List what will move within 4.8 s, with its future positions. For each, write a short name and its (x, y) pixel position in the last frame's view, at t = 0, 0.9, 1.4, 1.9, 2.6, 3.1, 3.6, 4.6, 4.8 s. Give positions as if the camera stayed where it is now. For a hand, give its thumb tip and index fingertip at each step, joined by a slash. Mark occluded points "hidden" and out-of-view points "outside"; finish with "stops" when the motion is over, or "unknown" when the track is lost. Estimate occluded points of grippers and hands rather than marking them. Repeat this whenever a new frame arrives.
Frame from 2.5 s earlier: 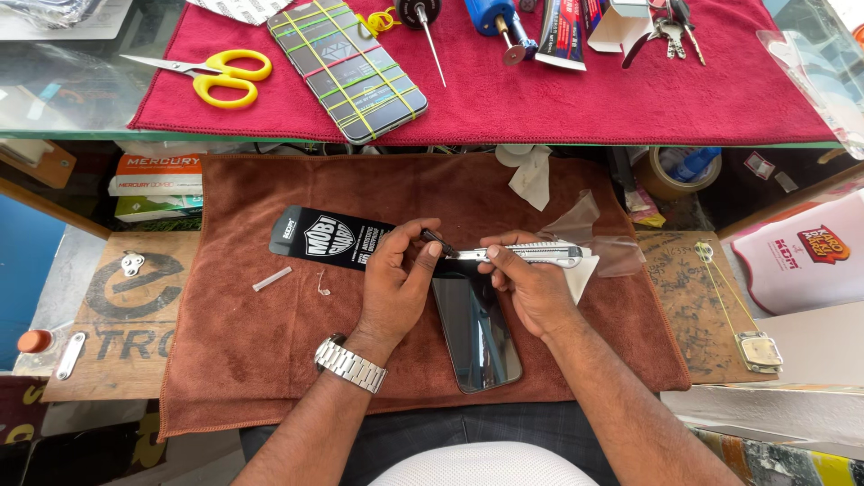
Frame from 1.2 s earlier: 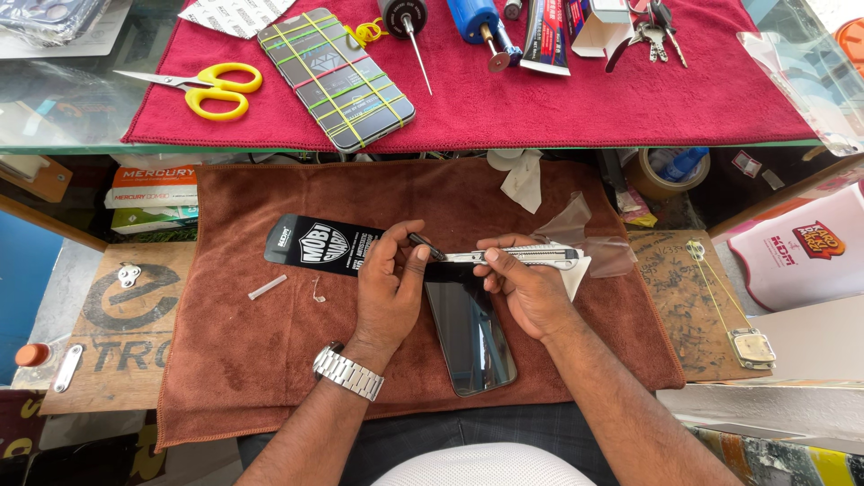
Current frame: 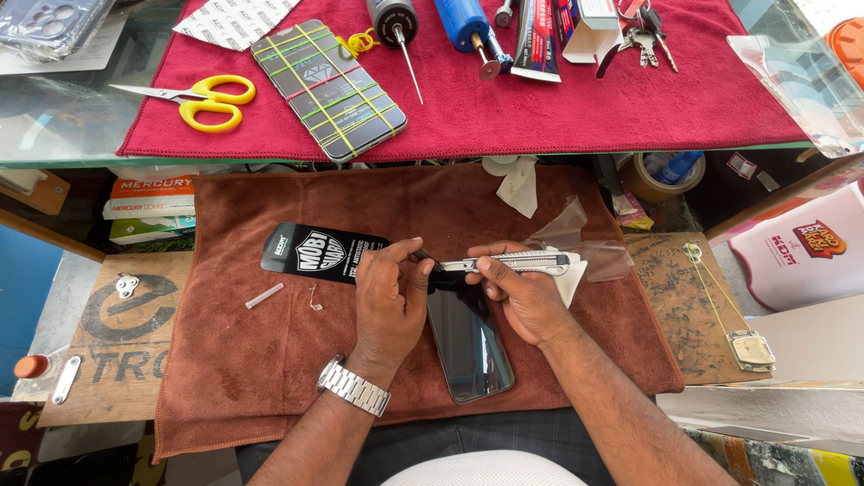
silver utility knife: (510, 262) (512, 262) (512, 259) (514, 260) (515, 259) (515, 261) (514, 261) (526, 260) (569, 281)
small black tube: (425, 259) (423, 258) (428, 260) (436, 262) (436, 262) (437, 262) (432, 261) (412, 230) (411, 231)
left hand: (432, 264)/(421, 245) (426, 263)/(414, 245) (430, 264)/(419, 249) (438, 267)/(431, 259) (437, 266)/(430, 256) (438, 267)/(434, 252) (435, 265)/(430, 250) (417, 227)/(407, 214) (416, 214)/(406, 199)
right hand: (486, 260)/(475, 255) (488, 258)/(477, 255) (489, 255)/(478, 254) (488, 255)/(477, 254) (490, 255)/(479, 254) (491, 255)/(480, 255) (490, 255)/(479, 254) (509, 253)/(502, 252) (553, 270)/(543, 269)

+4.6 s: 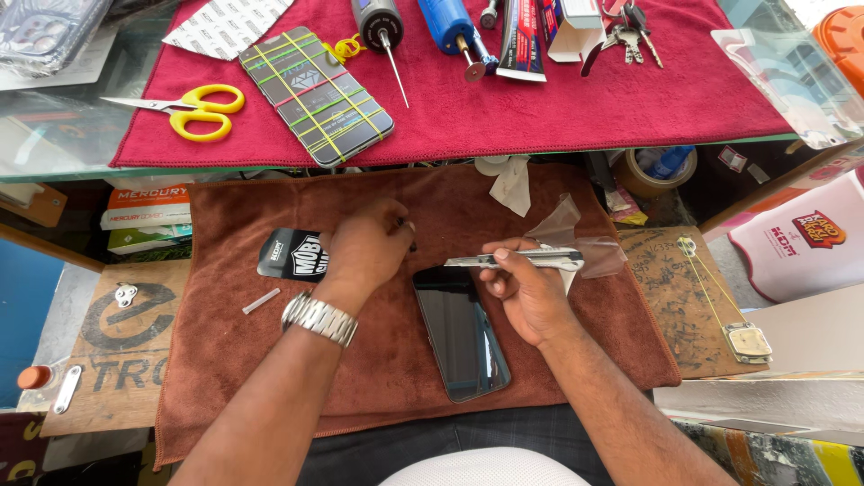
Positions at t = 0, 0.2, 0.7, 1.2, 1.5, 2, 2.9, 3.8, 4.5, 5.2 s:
silver utility knife: (520, 259) (562, 279) (597, 296) (582, 294) (569, 297) (536, 299) (524, 292) (529, 299) (543, 311) (554, 323)
black smartphone: (460, 332) (460, 332) (473, 330) (459, 323) (453, 322) (428, 324) (425, 324) (429, 324) stops
left hand: (412, 228)/(402, 216) (411, 216)/(400, 202) (435, 350)/(498, 318) (425, 335)/(434, 248) (420, 337)/(431, 249) (420, 340)/(403, 247) stops
right hand: (502, 253)/(496, 252) (546, 269)/(536, 267) (582, 290)/(580, 281) (562, 289)/(551, 275) (544, 300)/(537, 279) (505, 299)/(501, 282) (492, 297)/(486, 278) (499, 302)/(491, 283) (513, 313)/(505, 296) (524, 327)/(513, 308)

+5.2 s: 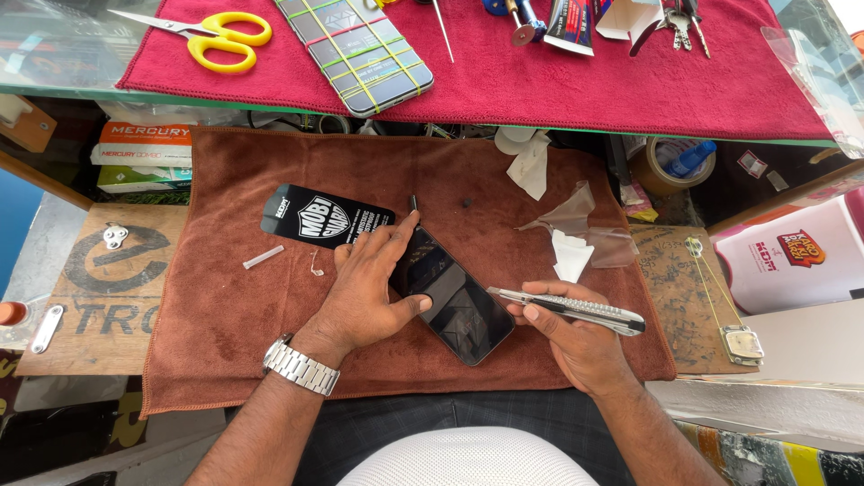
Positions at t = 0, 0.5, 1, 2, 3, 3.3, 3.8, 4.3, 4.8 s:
silver utility knife: (567, 308) (578, 321) (587, 330) (598, 299) (538, 248) (519, 247) stops
black smartphone: (450, 296) (450, 295) (449, 296) (452, 300) (463, 310) stops
small black tube: (413, 203) (413, 203) (413, 203) (413, 203) (459, 219) (436, 232) stops
left hand: (429, 310)/(413, 214) (429, 309)/(412, 216) (429, 308)/(413, 215) (430, 308)/(415, 225) (463, 228)/(465, 198) (442, 240)/(444, 212) (442, 239)/(441, 208) (439, 241)/(433, 214) (441, 243)/(434, 221)
right hand: (536, 310)/(525, 289) (544, 320)/(534, 302) (549, 328)/(539, 309) (568, 294)/(564, 276) (498, 246)/(496, 234) (481, 249)/(478, 239) stops

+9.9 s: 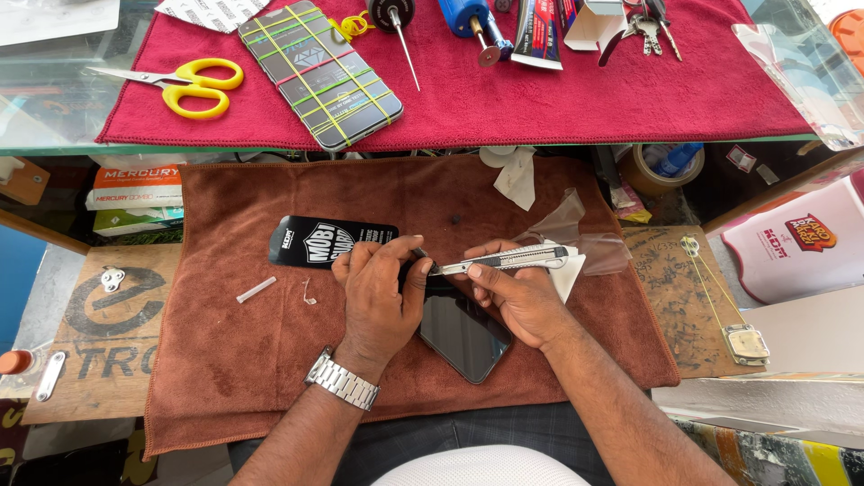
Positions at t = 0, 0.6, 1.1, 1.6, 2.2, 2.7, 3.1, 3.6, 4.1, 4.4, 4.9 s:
silver utility knife: (506, 259) (506, 260) (530, 257) (567, 265) (554, 270) (547, 267) (546, 266) (554, 265) (544, 266) stops
black smartphone: (454, 327) (454, 327) (454, 327) (454, 316) (434, 305) (428, 309) (428, 309) (433, 313) stops
small black tube: (423, 257) (424, 257) (393, 206) (398, 222) stops
left hand: (430, 261)/(418, 241) (432, 263)/(421, 242) (410, 211)/(389, 186) (454, 377)/(501, 290) (486, 332)/(442, 276) (488, 329)/(443, 269) (487, 330)/(443, 268) (449, 355)/(441, 261) (456, 358)/(442, 257) stops
right hand: (474, 267)/(471, 258) (475, 266)/(472, 257) (506, 260)/(505, 246) (545, 261)/(546, 249) (522, 268)/(526, 252) (515, 266)/(517, 250) (516, 265)/(517, 250) (527, 261)/(528, 247) (514, 264)/(515, 249) stops

